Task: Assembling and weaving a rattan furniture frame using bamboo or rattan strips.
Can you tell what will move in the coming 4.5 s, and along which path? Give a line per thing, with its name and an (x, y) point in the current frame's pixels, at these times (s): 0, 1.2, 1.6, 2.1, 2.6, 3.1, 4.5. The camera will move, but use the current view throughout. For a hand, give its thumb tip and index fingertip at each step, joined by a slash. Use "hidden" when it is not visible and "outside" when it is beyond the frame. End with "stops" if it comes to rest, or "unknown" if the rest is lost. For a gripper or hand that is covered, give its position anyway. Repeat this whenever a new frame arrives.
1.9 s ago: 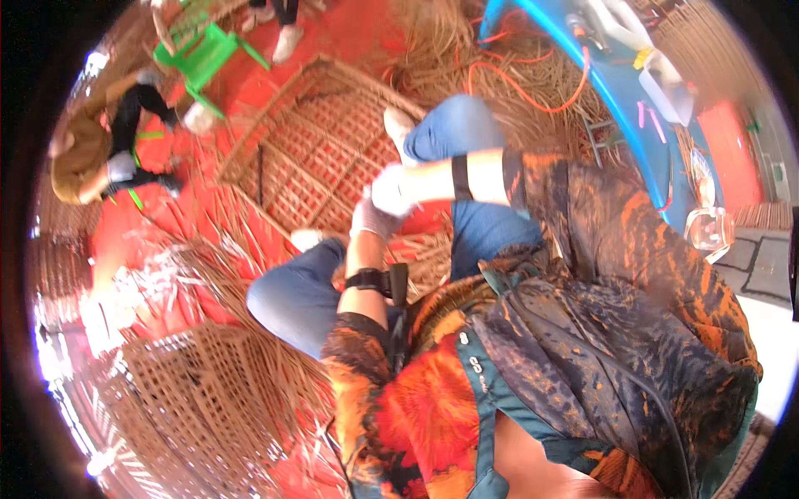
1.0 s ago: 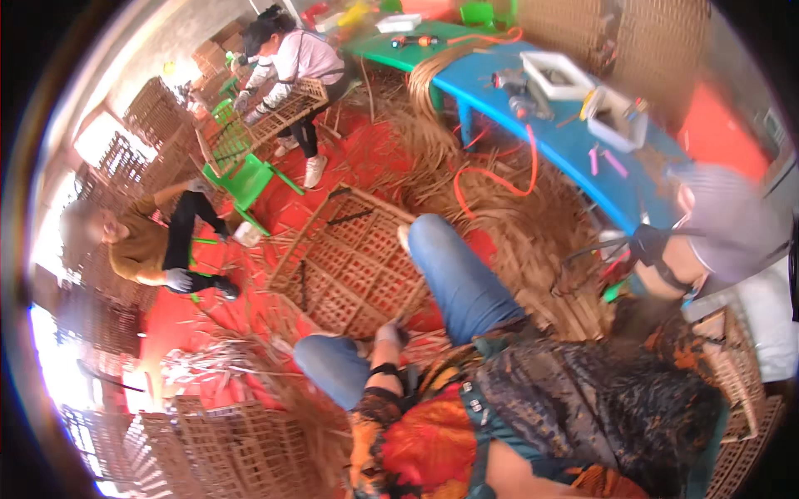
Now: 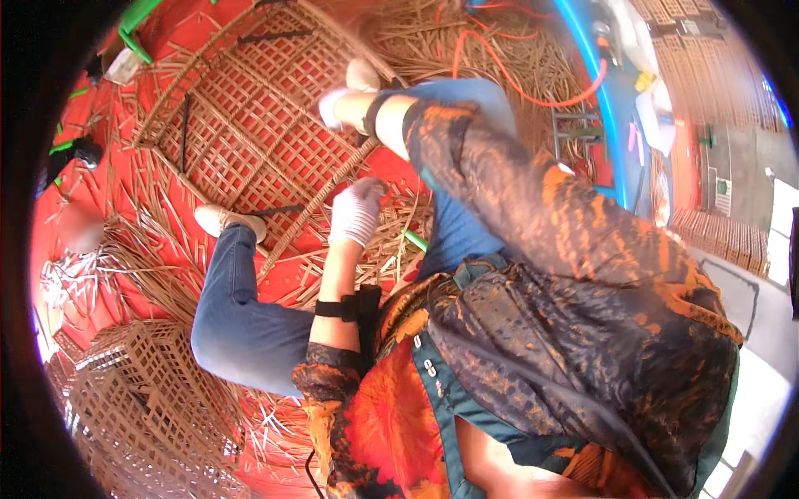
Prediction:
long thin rattan strip: hidden (370, 159) (375, 159) (382, 159) (389, 159) (417, 167) (395, 185)
left hand: (375, 190)/(378, 187) (359, 202)/(359, 201) (360, 208)/(359, 209) (358, 210)/(360, 206) (447, 173)/(443, 178) (331, 159)/(334, 162) (341, 161)/(345, 160)
right hand: (332, 132)/(328, 127) (342, 168)/(339, 165) (348, 151)/(347, 143) (362, 128)/(361, 125) (351, 147)/(355, 150) (342, 153)/(342, 154) (345, 155)/(335, 158)

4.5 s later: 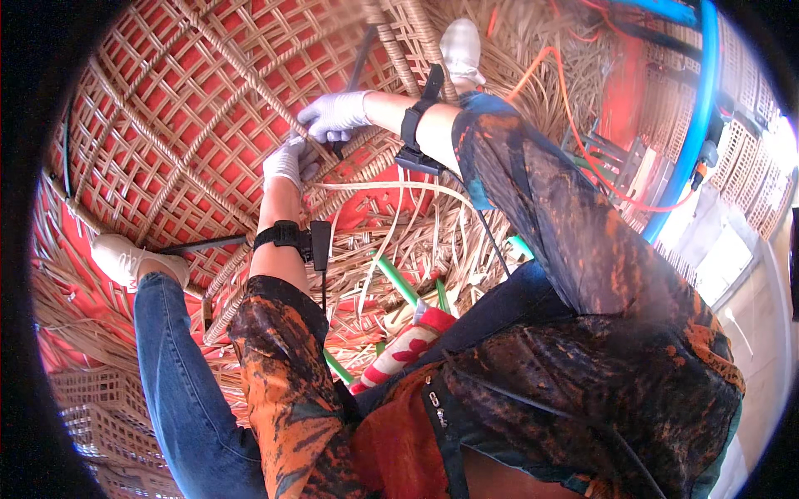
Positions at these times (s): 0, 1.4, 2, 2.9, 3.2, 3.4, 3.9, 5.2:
long thin rattan strip: (381, 186) (317, 168) (352, 198) (313, 171) (336, 151) (351, 140) (308, 165) (312, 167)
left hand: (302, 139)/(307, 136) (308, 145)/(313, 142) (306, 143)/(310, 139) (314, 145)/(302, 158) (309, 147)/(312, 141) (301, 152)/(296, 150) (299, 151)/(280, 162) (296, 149)/(278, 160)
right hand: (313, 138)/(297, 139) (340, 181)/(345, 175) (314, 136)/(302, 137) (330, 203)/(337, 193) (329, 132)/(327, 130) (313, 141)/(300, 145) (329, 149)/(331, 139) (343, 157)/(345, 150)

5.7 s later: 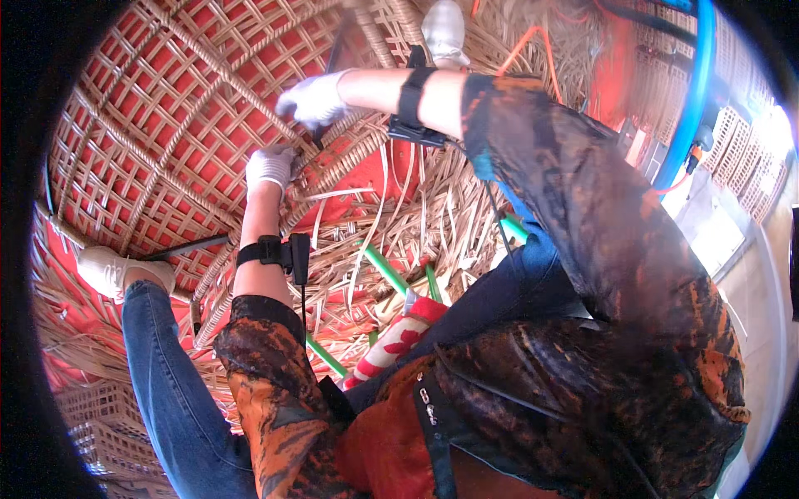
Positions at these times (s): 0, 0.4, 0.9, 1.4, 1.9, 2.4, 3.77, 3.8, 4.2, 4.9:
long thin rattan strip: (331, 193) hidden hidden hidden hidden (296, 140) hidden hidden hidden hidden
left hand: (298, 148)/(291, 157) (287, 155)/(259, 173) (291, 149)/(281, 156) (292, 156)/(279, 164) (292, 154)/(275, 164) (280, 140)/(276, 135) (286, 161)/(294, 169) (285, 164)/(293, 173) (276, 172)/(274, 178) (289, 197)/(288, 183)
right hand: (308, 122)/(296, 125) (308, 153)/(309, 157) (312, 182)/(318, 170) (307, 135)/(293, 145) (314, 152)/(311, 142) (332, 165)/(334, 151) (306, 151)/(313, 136) (302, 149)/(315, 136) (302, 179)/(303, 164) (302, 198)/(303, 183)

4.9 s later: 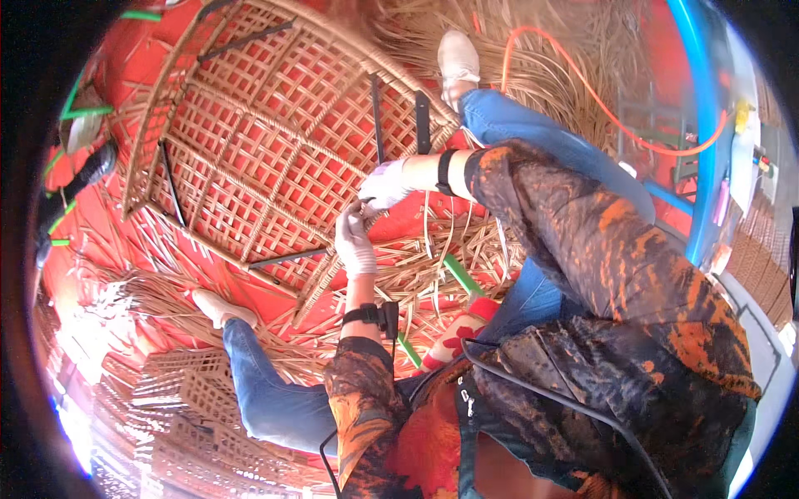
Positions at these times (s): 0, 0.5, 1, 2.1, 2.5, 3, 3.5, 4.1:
woven rattan frame with black braces: (285, 152) (253, 181) (236, 303) (279, 359) (274, 371) (250, 354) (276, 378) (275, 325)
left hand: (355, 214)/(357, 205) (274, 261)/(277, 264) unknown
right hand: (368, 215)/(373, 205) (335, 235)/(339, 225) (174, 416)/(183, 352) (226, 416)/(240, 411) (230, 439)/(243, 432) (253, 478)/(251, 472) (252, 434)/(259, 435) (274, 354)/(258, 336)

